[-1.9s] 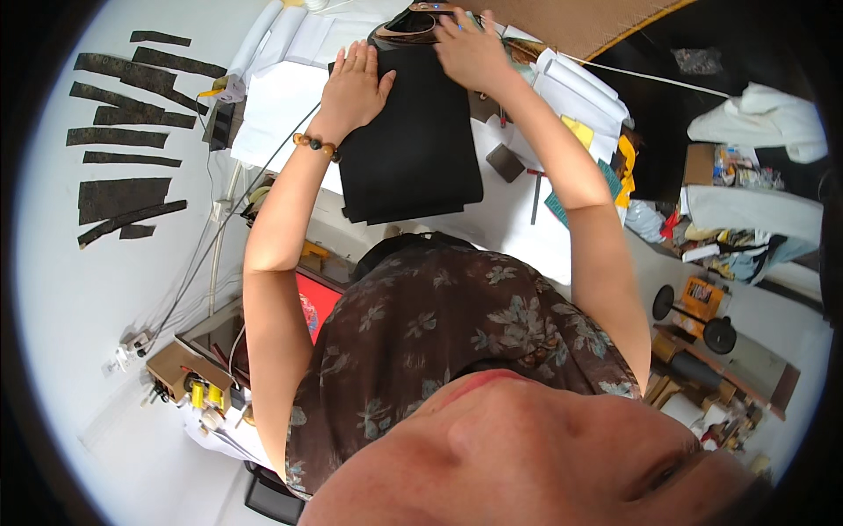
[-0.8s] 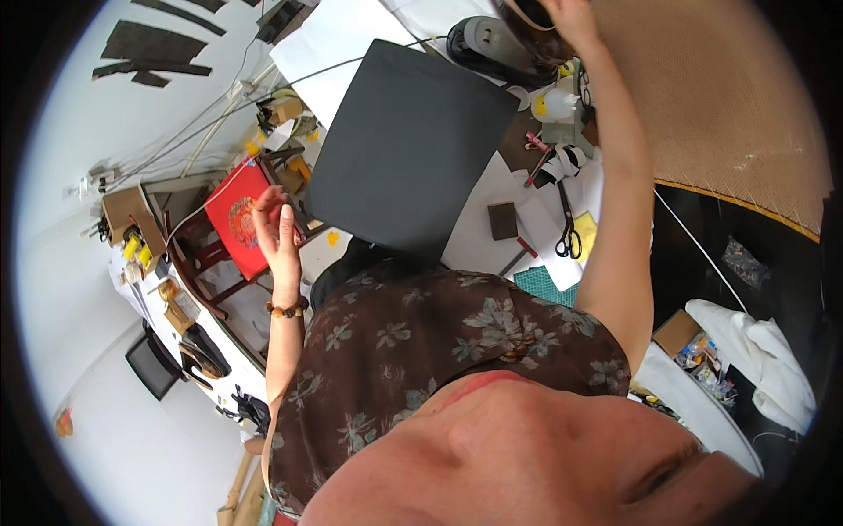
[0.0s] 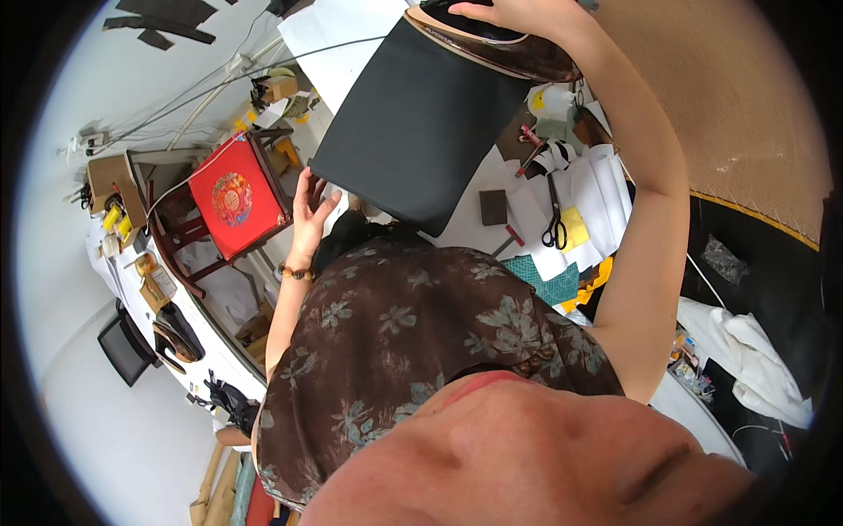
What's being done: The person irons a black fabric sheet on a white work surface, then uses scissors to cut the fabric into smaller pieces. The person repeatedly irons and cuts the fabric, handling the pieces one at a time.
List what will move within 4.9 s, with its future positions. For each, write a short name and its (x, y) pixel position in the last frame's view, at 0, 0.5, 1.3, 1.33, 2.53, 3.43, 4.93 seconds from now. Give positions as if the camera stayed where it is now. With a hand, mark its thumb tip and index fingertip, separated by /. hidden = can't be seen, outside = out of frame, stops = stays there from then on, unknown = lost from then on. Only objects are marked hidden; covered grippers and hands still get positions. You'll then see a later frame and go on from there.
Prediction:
black and copper iron: (494, 42) (490, 51) (492, 59) (495, 60) (502, 56) (462, 111) (441, 125)
large black fabric sheet: (419, 125) (421, 131) (408, 148) (406, 150) (383, 176) (370, 207) (410, 150)
left hand: (335, 196)/(319, 166) (334, 202)/(329, 172) (326, 213)/(324, 207) (321, 219)/(318, 212) (264, 281)/(265, 256) (305, 291)/(301, 273) (345, 168)/(346, 169)
right hand: (461, 7)/outside (447, 9)/outside (447, 13)/outside (448, 13)/outside (447, 8)/outside (413, 64)/(436, 29) (394, 86)/(413, 50)

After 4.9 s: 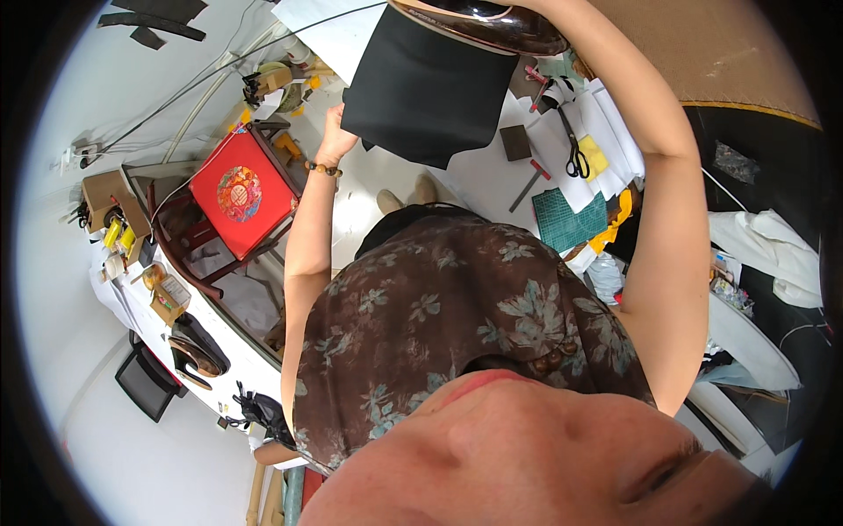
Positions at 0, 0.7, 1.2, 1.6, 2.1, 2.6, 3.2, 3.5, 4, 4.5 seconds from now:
black and copper iron: (481, 25) (428, 61) (488, 60) (501, 71) (426, 69) (444, 65) (475, 61) (478, 29) outside outside
large black fabric sheet: (428, 92) (415, 117) (415, 100) (418, 104) (415, 119) (421, 113) (420, 102) (434, 76) (442, 71) (439, 66)
right hand: outside (390, 38)/(391, 12) (455, 34)/(465, 10) (469, 44)/(480, 19) (382, 49)/(381, 21) (407, 44)/(412, 16) (448, 36)/(464, 11) outside outside outside

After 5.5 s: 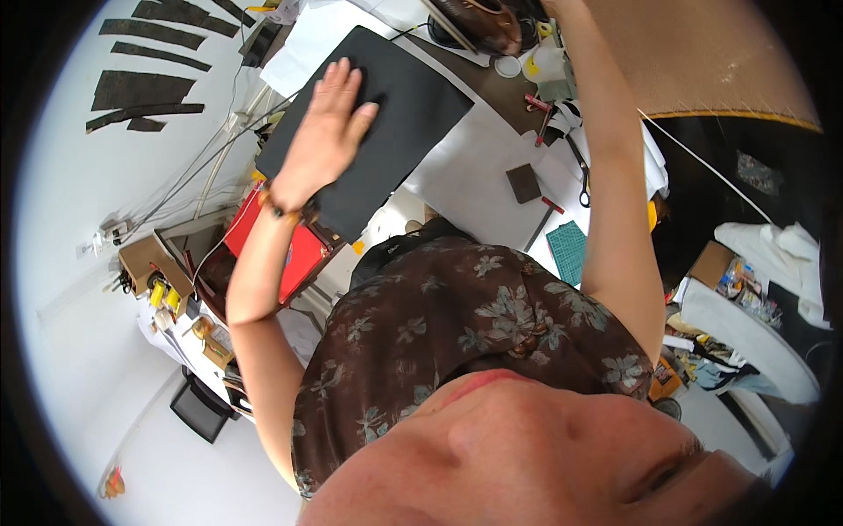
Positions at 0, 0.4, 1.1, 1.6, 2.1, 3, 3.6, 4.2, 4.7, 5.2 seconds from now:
black and copper iron: (477, 22) (412, 28) (444, 55) outside (482, 23) hidden hidden hidden hidden hidden
large black fabric sheet: (375, 129) (379, 120) (372, 121) (384, 125) (390, 118) (397, 104) (397, 104) (392, 113) (354, 182) (337, 213)
black scissors: (582, 175) (582, 175) (582, 175) (582, 175) (582, 175) (582, 175) (582, 175) (584, 175) (588, 180) (456, 266)
left hand: (356, 108)/(338, 72) (396, 113)/(376, 63) (393, 114)/(373, 65) (405, 86)/(404, 45) (416, 73)/(418, 38) (305, 96)/(316, 71) (287, 147)/(291, 144) (346, 172)/(356, 167) (308, 219)/(305, 212) (325, 232)/(309, 219)
right hand: outside outside (467, 29)/(452, 13) outside (490, 12)/outside (501, 267)/(500, 261) (535, 233)/(534, 231) (584, 195)/(598, 190) (592, 197)/(601, 187) (493, 273)/(486, 259)

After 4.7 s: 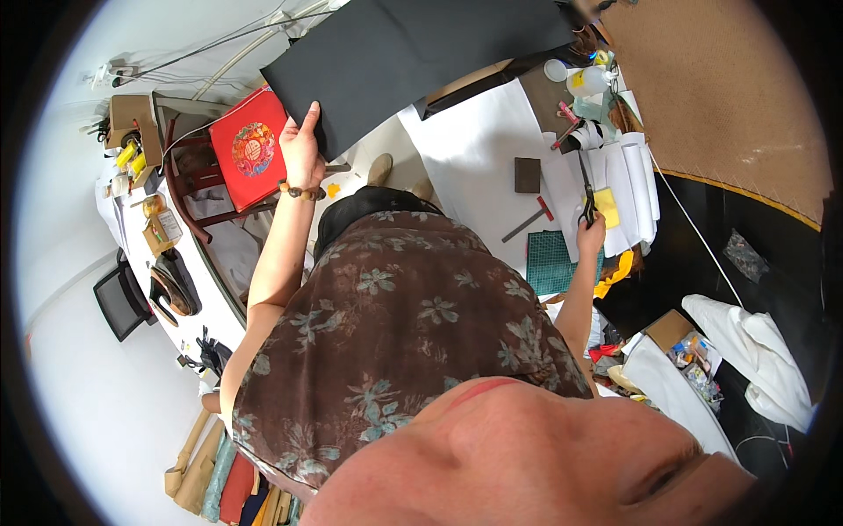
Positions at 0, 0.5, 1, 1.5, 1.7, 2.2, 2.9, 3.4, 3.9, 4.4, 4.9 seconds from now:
large black fabric sheet: (402, 55) (383, 61) (374, 61) (377, 62) (380, 63) (381, 66) (384, 66) (385, 66) (386, 66) stops
black scissors: (589, 195) (463, 185) (434, 142) (431, 140) (430, 140) (427, 137) (420, 132) (417, 125) (413, 119) (411, 118) (403, 108)
left hand: (315, 107)/(315, 102) (328, 121)/(318, 104) (330, 127)/(317, 108) (332, 130)/(319, 107) (333, 132)/(321, 107) (336, 132)/(324, 107) (336, 127)/(326, 107) (336, 131)/(325, 107) (337, 133)/(326, 106) (334, 130)/(327, 107) (326, 122)/(323, 106)
right hand: (583, 218)/(595, 212) (476, 232)/(473, 217) (456, 192)/(451, 185) (453, 194)/(451, 184) (453, 197)/(450, 188) (455, 190)/(453, 184) (455, 183)/(452, 179) unknown

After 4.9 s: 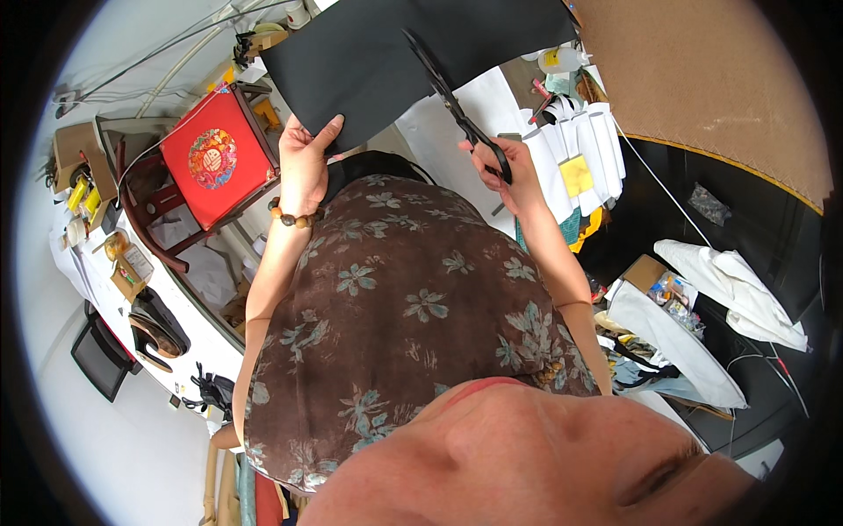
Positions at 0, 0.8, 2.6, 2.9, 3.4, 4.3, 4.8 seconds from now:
large black fabric sheet: (408, 55) (413, 57) (421, 48) (461, 27) outside stops
black scissors: (454, 105) (443, 92) (418, 57) (412, 47) (498, 116) (469, 157) (469, 157)
small black fabric piece: hidden hidden hidden (353, 75) (309, 44) (520, 101) (521, 125)
left hand: (338, 119)/(330, 101) (339, 120)/(330, 103) (338, 119)/(329, 102) (339, 120)/(330, 101) (300, 92)/(275, 71) (491, 97)/(503, 64) (500, 120)/(516, 91)
right hand: (479, 147)/(464, 149) (456, 128)/(450, 136) (432, 93)/(426, 99) (425, 80)/(420, 91) (493, 151)/(512, 141) (573, 161)/(573, 161) (495, 152)/(489, 150)

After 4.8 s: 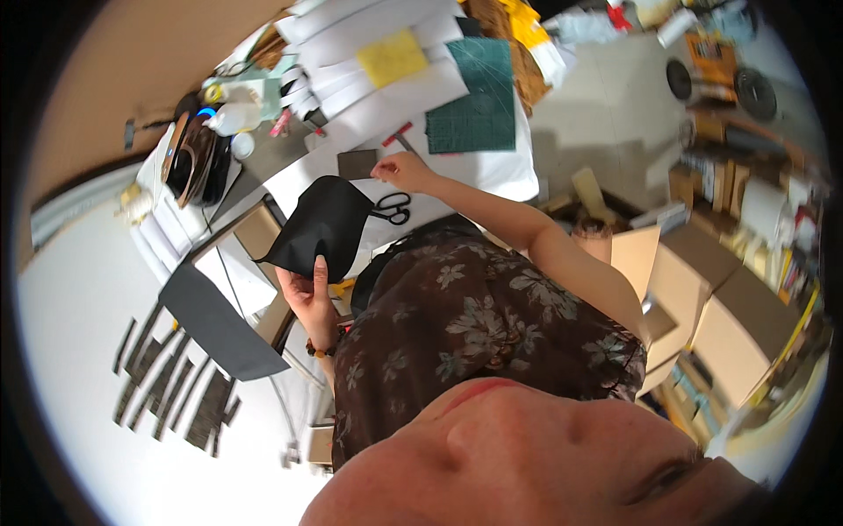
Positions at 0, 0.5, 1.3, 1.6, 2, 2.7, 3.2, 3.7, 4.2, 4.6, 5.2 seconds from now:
small black fabric piece: (323, 226) (381, 237) (361, 236) (337, 240) (337, 223) (326, 228) (294, 196) (277, 216) (272, 237) (309, 196) (325, 186)
white sheet: hidden (494, 184) (494, 184) (511, 171) (534, 191) (476, 181) (531, 147) (576, 101) (495, 82) (505, 157) (536, 158)
left hand: (320, 260)/(292, 242) (368, 264)/(358, 243) (365, 281)/(350, 264) (348, 254)/(328, 233) (318, 255)/(314, 231) (293, 298)/(291, 260) (264, 257)/(255, 219) (258, 287)/(242, 254) (268, 307)/(251, 282) (286, 257)/(273, 226) (291, 242)/(281, 211)
right hand: (376, 174)/(376, 175) (440, 250)/(439, 246) (455, 208)/(454, 210) (463, 188)/(460, 191) (510, 213)/(510, 210) (525, 143)/(522, 139) (540, 112)/(555, 85) (783, 112)/(782, 85) (727, 120)/(720, 85) (575, 179)/(568, 177) (591, 132)/(599, 115)

